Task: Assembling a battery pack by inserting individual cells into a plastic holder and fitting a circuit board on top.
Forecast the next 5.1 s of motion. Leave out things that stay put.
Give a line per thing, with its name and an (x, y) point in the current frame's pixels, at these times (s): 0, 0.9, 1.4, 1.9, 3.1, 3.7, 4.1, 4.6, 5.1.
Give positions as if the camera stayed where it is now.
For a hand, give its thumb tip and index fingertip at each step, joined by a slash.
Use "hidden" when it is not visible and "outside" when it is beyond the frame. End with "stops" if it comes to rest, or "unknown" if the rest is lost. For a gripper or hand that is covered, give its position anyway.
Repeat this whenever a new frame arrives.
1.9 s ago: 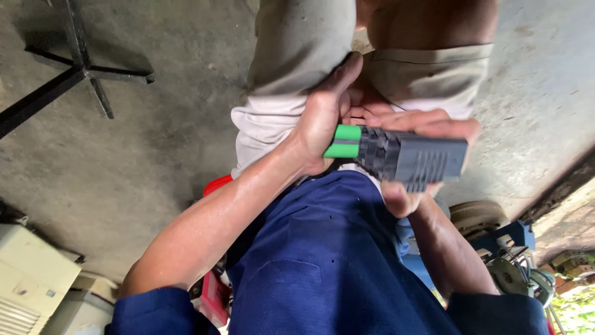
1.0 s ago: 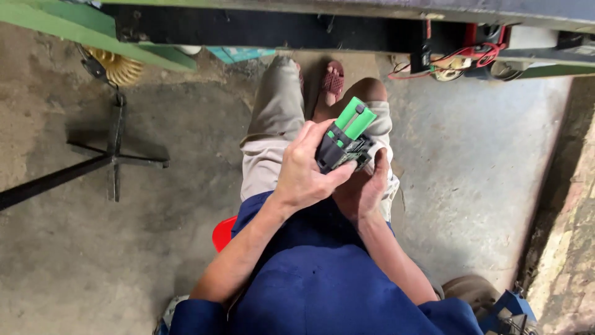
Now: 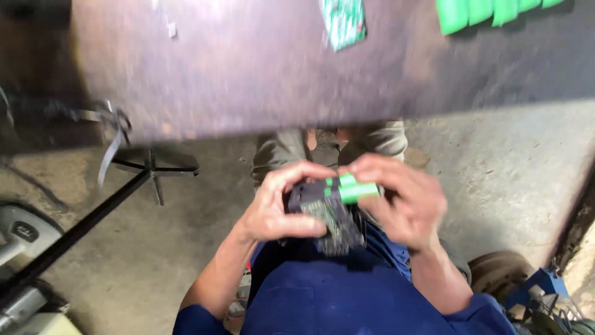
black battery holder with circuit board and green cells: (327, 212) (312, 66) (288, 61) (287, 65) (299, 59) (303, 74) (302, 82) (302, 78) (305, 75)
left hand: (328, 230)/(335, 173) (299, 91)/outside (294, 83)/(257, 4) (306, 77)/(259, 12) (279, 79)/(266, 9) (292, 115)/(294, 15) (288, 121)/(295, 22) (284, 113)/(294, 21) (285, 103)/(296, 17)
right hand: (351, 201)/(356, 181) (329, 111)/(347, 83) (309, 100)/(332, 103) (306, 111)/(338, 115) (316, 124)/(332, 117) (303, 127)/(325, 121) (302, 128)/(325, 124) (302, 123)/(327, 121) (308, 127)/(332, 125)

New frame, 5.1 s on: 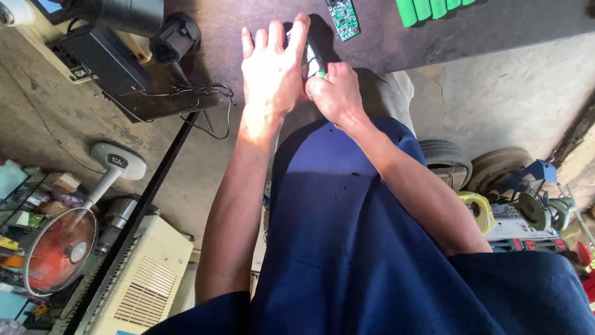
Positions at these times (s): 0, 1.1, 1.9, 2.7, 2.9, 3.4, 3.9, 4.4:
black battery holder with circuit board and green cells: (311, 58) (312, 49) (314, 57) (314, 57) (316, 61) (317, 56) (319, 55) (328, 57)
left hand: (300, 76)/(300, 19) (308, 53)/(302, 12) (304, 58)/(301, 11) (304, 59)/(301, 13) (305, 75)/(306, 13) (306, 75)/(305, 15) (305, 74)/(308, 17) (307, 59)/(317, 20)
right hand: (315, 94)/(331, 92) (311, 90)/(330, 86) (316, 86)/(323, 94) (317, 87)/(325, 93) (316, 90)/(317, 103) (316, 92)/(332, 97) (318, 99)/(335, 95) (319, 101)/(329, 107)

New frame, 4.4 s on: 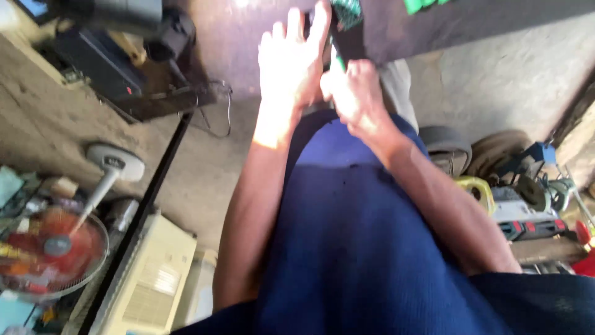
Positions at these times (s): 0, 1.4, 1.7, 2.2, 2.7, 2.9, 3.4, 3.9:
left hand: (310, 51)/(319, 9) (320, 60)/(321, 11) (318, 53)/(316, 8) (316, 75)/(321, 5) (330, 81)/(326, 4) (326, 81)/(323, 2) (328, 72)/(330, 5) (326, 78)/(330, 6)
right hand: (325, 95)/(336, 100) (334, 96)/(352, 89) (331, 91)/(355, 78) (327, 91)/(346, 86) (330, 89)/(349, 86) (329, 88)/(348, 87) (336, 91)/(357, 88) (339, 92)/(363, 85)

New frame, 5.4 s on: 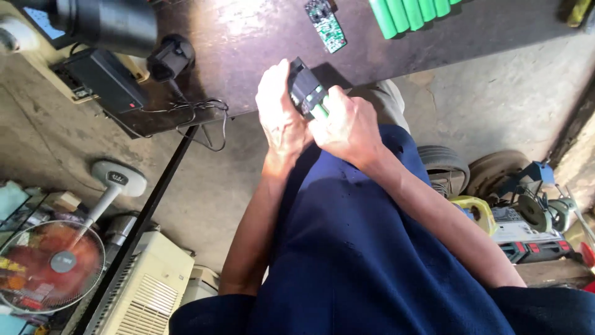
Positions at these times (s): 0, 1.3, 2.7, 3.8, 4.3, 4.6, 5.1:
black battery holder with circuit board and green cells: (306, 89) (289, 123) (288, 125) (293, 124) (296, 124) (299, 125) (292, 123)
left hand: (323, 103)/(285, 66) (275, 120)/(270, 102) (270, 126)/(261, 102) (280, 130)/(269, 106) (278, 128)/(273, 104) (285, 129)/(277, 108) (272, 115)/(277, 92)
right hand: (323, 120)/(334, 110) (309, 109)/(312, 78) (297, 113)/(294, 109) (308, 113)/(304, 111) (309, 110)/(310, 102) (316, 106)/(313, 106) (311, 105)/(312, 103)

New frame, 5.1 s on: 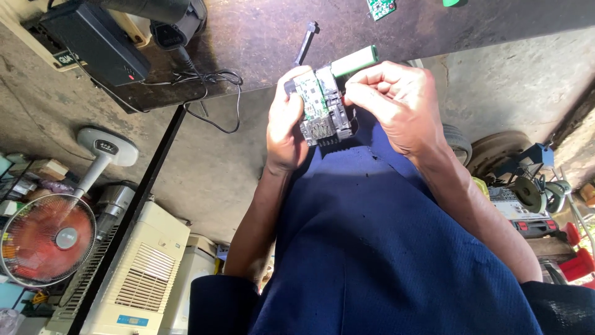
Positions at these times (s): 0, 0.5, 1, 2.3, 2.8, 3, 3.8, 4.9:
black battery holder with circuit board and green cells: (321, 106) (313, 106) (317, 100) (329, 105) (329, 105) (327, 100) (330, 69) (321, 45)
left hand: (298, 95)/(303, 67) (291, 74)/(315, 63) (290, 94)/(296, 62) (315, 106)/(292, 76) (315, 111)/(291, 82) (305, 110)/(289, 79) (328, 89)/(309, 39) (308, 65)/(312, 66)
right hand: (349, 86)/(350, 83) (330, 112)/(335, 104) (341, 105)/(343, 95) (355, 87)/(347, 87) (353, 89)/(349, 86) (350, 85)/(350, 79) (355, 70)/(360, 61) (347, 55)/(346, 47)

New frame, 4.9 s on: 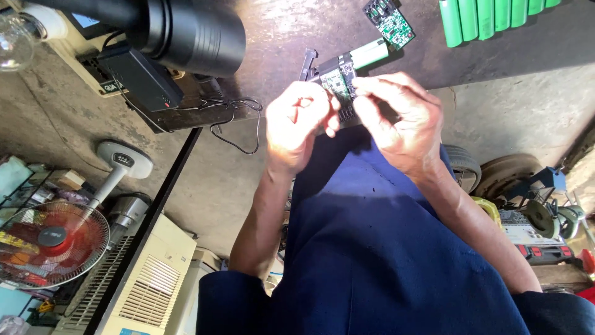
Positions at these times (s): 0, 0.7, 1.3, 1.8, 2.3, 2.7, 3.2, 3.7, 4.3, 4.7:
black battery holder with circuit board and green cells: (337, 80) (337, 80) (337, 80) (337, 80) (337, 80) (337, 80) (337, 80) (337, 80) (353, 118) (372, 166)
small metal contact tab: (354, 87) (345, 110) (346, 111) (346, 111) (348, 110) (351, 107) hidden hidden (304, 36) (304, 36)
left hand: (324, 100)/(328, 100) (342, 112)/(339, 102) (340, 116)/(326, 91) (344, 118)/(334, 97) (342, 118)/(341, 104) (340, 118)/(343, 106) (316, 87)/(319, 82) (293, 38)/(288, 23) (371, 151)/(341, 87) (390, 204)/(369, 120)
right hand: (359, 92)/(359, 86) (350, 110)/(347, 104) (350, 111)/(352, 106) (350, 110)/(353, 107) (354, 102)/(354, 106) (359, 99)/(354, 117) (370, 96)/(353, 102) (406, 76)/(400, 73) (412, 76)/(411, 54) (356, 91)/(386, 123)

